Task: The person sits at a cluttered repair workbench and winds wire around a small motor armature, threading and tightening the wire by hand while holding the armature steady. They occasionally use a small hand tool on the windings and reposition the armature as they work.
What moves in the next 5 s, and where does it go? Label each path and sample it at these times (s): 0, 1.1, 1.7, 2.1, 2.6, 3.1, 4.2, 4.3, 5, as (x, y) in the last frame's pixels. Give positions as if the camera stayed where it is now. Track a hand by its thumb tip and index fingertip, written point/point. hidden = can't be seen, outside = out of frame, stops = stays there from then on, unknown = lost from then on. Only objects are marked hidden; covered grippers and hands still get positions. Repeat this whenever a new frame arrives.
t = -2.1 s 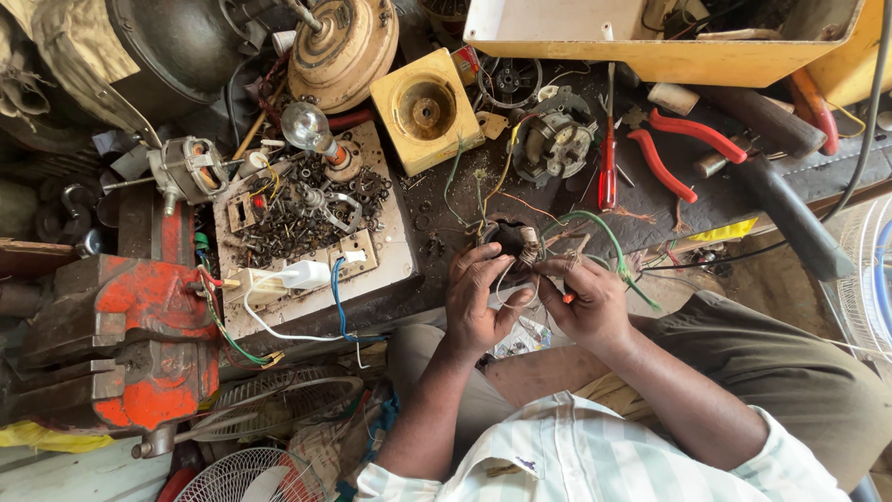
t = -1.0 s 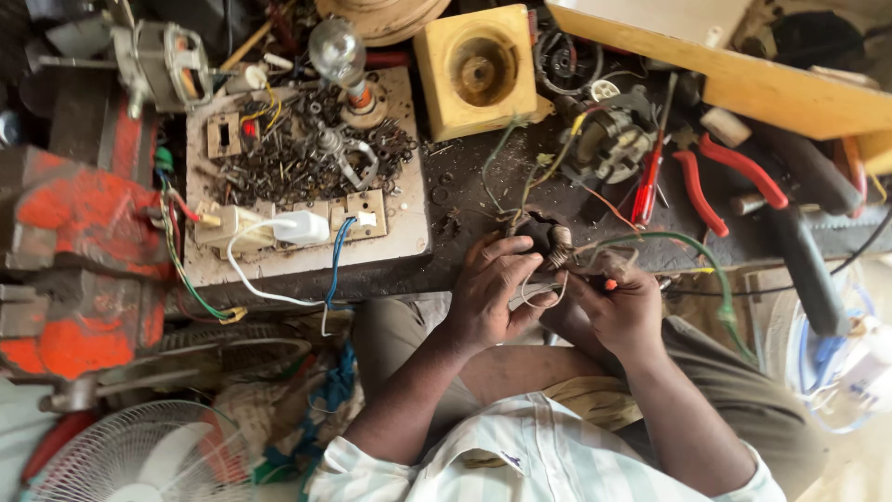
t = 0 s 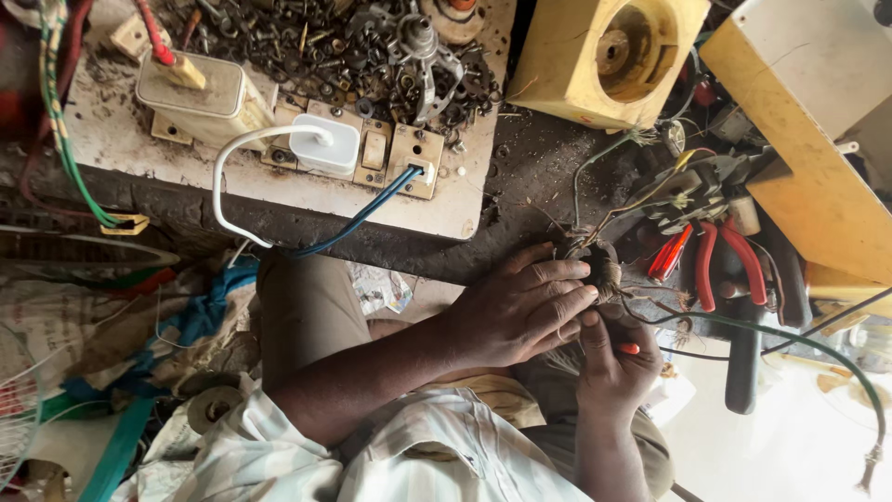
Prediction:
small motor armature with lead wires: (587, 269) (577, 259) (569, 260) (572, 261) (572, 262) (561, 253) (565, 254) stops
small orange-handled screwdriver: (630, 349) (605, 319) (595, 308) (594, 308) (597, 305) (586, 297) (574, 334) (565, 337) (561, 322)
thin pale winding wire: (599, 307) (573, 292) (554, 286) (554, 283) (556, 283) (546, 276) (554, 289) (549, 287) (540, 285)
left hand: (580, 332)/(592, 291) (570, 298)/(617, 243) (561, 280)/(606, 237) (561, 278)/(611, 234) (560, 280)/(606, 242) (548, 271)/(596, 235) (546, 269)/(595, 248) (545, 269)/(595, 248) (547, 258)/(574, 231)
right hand: (590, 320)/(602, 313) (560, 301)/(570, 292) (554, 293)/(563, 284) (553, 291)/(564, 282) (556, 291)/(566, 281) (544, 285)/(551, 276) (542, 332)/(547, 316) (533, 332)/(542, 313) (523, 315)/(534, 308)

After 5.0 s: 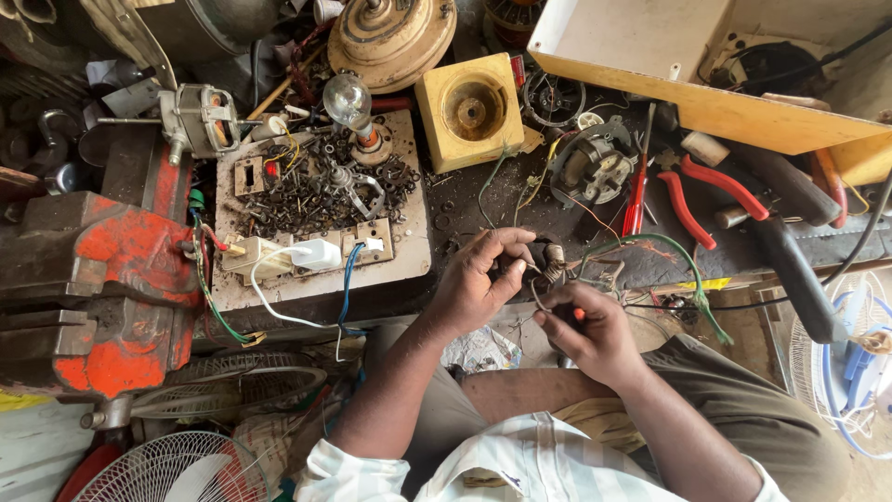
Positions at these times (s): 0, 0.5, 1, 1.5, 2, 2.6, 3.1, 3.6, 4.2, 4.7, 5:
small orange-handled screwdriver: (578, 314) (591, 311) (584, 309) (593, 316) (587, 311) (576, 298) (574, 296) (576, 292) (567, 285) (565, 283) (557, 279)
thin pale winding wire: (534, 289) (541, 287) (533, 272) (538, 274) (521, 269) (514, 282) (509, 279) (513, 284) (502, 270) (510, 290) (515, 295)
left hand: (523, 265)/(528, 235) (520, 266)/(524, 240) (517, 263)/(522, 239) (508, 258)/(512, 232) (487, 257)/(490, 237) (493, 268)/(495, 246) (478, 263)/(478, 241) (487, 291)/(486, 266) (469, 268)/(468, 244) (479, 305)/(481, 283) (492, 324)/(490, 297)
right hand: (540, 320)/(548, 311) (552, 315)/(557, 311) (544, 312)/(537, 282) (555, 315)/(557, 302) (547, 299)/(557, 289) (534, 290)/(547, 288) (539, 279)/(563, 294) (540, 280)/(557, 287) (530, 278)/(551, 285) (535, 269)/(554, 281) (528, 269)/(544, 279)

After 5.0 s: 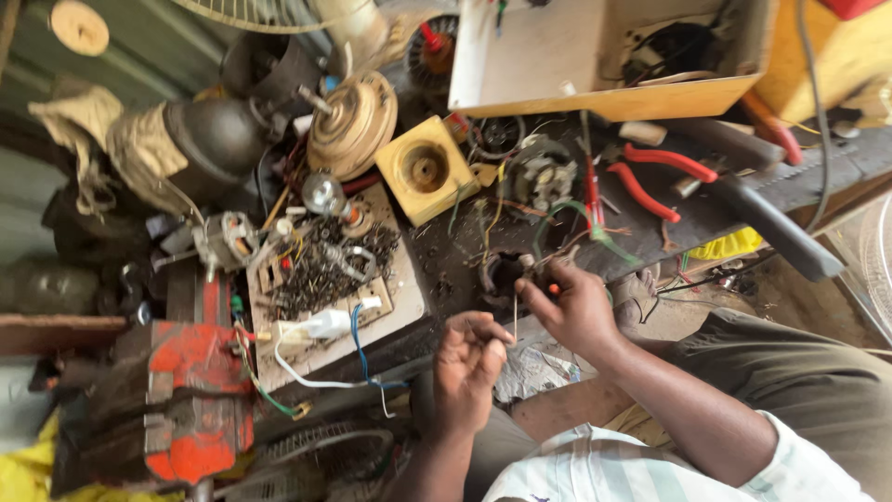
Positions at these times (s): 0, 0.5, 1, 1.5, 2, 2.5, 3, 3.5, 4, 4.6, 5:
small orange-handled screwdriver: (553, 289) (554, 292) (542, 293) (554, 286) (586, 307) (621, 326) (614, 333) (586, 331) (585, 345) (581, 345) hidden
thin pale winding wire: (516, 314) (526, 325) (502, 312) (518, 308) (539, 307) (562, 320) (560, 314) (535, 314) (532, 320) (529, 318) (525, 314)
left hand: (499, 346)/(490, 322) (533, 365)/(526, 345) (502, 338)/(495, 319) (519, 340)/(513, 325) (555, 368)/(551, 355) (578, 372)/(562, 346) (548, 320)/(518, 285) (540, 306)/(518, 290) (531, 308)/(508, 291) stops
right hand: (522, 287)/(542, 292) (525, 293)/(532, 284) (520, 294)/(524, 284) (526, 286)/(530, 277) (560, 313)/(562, 315) (591, 342)/(584, 331) (581, 345)/(579, 338) (554, 343)/(554, 338) (557, 348)/(552, 336) (561, 336)/(551, 320) (557, 326)/(548, 312)

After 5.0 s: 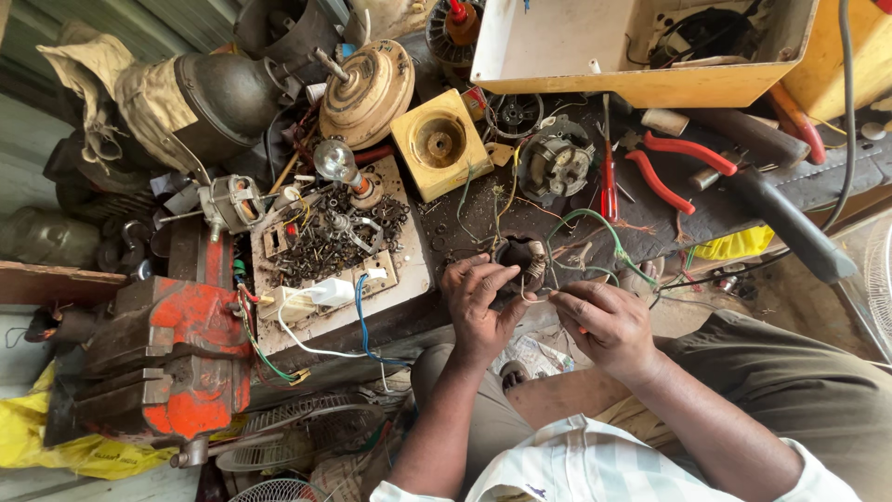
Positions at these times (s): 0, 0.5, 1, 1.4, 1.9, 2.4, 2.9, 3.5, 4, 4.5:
small orange-handled screwdriver: hidden hidden hidden (576, 308) (573, 300) (580, 282) (586, 266) (577, 263) (572, 269) (572, 269)
left hand: (536, 298)/(515, 269) (538, 297)/(515, 269) (538, 297)/(515, 271) (536, 292)/(515, 270) (536, 303)/(523, 270) (530, 295)/(524, 289) stops
right hand: (560, 311)/(553, 296) (557, 304)/(552, 289) (552, 304)/(544, 288) (552, 294)/(547, 283) (545, 289)/(544, 277) (615, 266)/(591, 275) (581, 275)/(575, 263) (569, 269)/(574, 252) (565, 277)/(566, 260) (563, 278)/(566, 259)

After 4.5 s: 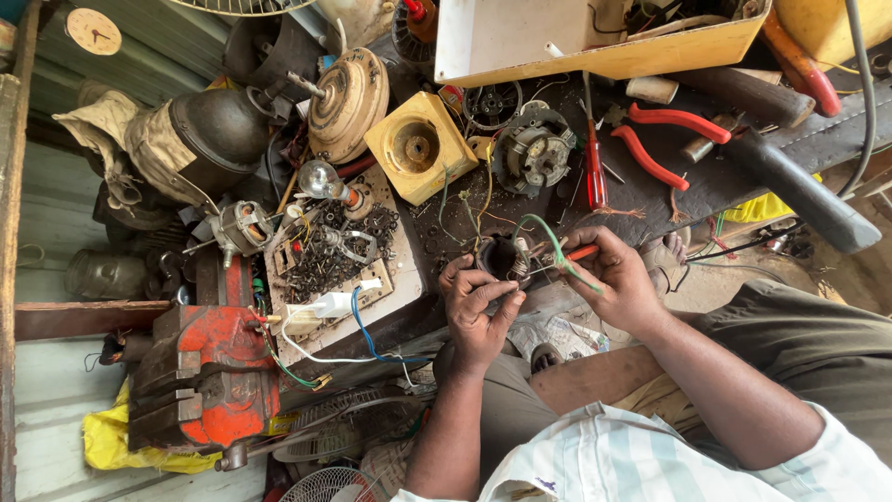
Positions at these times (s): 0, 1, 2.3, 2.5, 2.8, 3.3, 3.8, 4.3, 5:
left hand: (524, 294)/(516, 287) (521, 292)/(516, 287) (522, 280)/(508, 273) (521, 278)/(508, 271) (521, 279)/(506, 272) (521, 281)/(498, 268) stops
right hand: (563, 267)/(566, 246) (570, 261)/(572, 246) (556, 274)/(559, 255) (566, 266)/(568, 249) (567, 270)/(568, 255) (559, 271)/(562, 256) (567, 265)/(567, 251) (561, 272)/(562, 257) (554, 296)/(554, 276)

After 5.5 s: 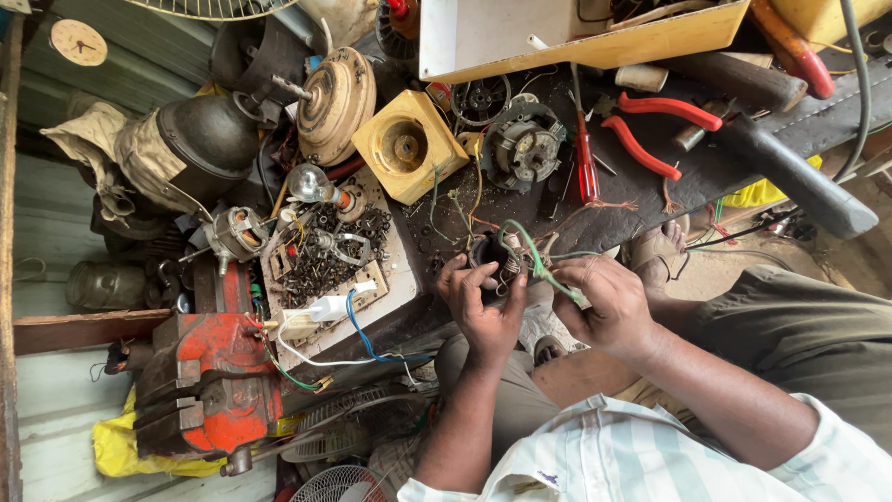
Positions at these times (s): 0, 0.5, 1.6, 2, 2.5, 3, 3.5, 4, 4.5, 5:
small motor armature with lead wires: (496, 252) (495, 251) (495, 254) (495, 253) (494, 253) (494, 253) (495, 254) (501, 254) (511, 244) (528, 231)
thin pale winding wire: (500, 287) (500, 286) (500, 288) (501, 287) (500, 288) (498, 287) (499, 287) (510, 286) (531, 272) (559, 249)
left hand: (521, 276)/(495, 265) (520, 275)/(497, 265) (521, 276)/(500, 268) (521, 275)/(502, 267) (520, 277)/(501, 268) (519, 276)/(501, 268) (517, 284)/(498, 262) (520, 281)/(492, 264) (504, 260)/(498, 224) (526, 242)/(540, 212)
right hand: (560, 290)/(561, 275) (552, 293)/(550, 269) (554, 289)/(553, 270) (547, 293)/(548, 277) (554, 293)/(558, 279) (548, 298)/(550, 283) (554, 298)/(557, 281) (553, 295)/(550, 281) (570, 279)/(566, 263) (581, 265)/(578, 251)

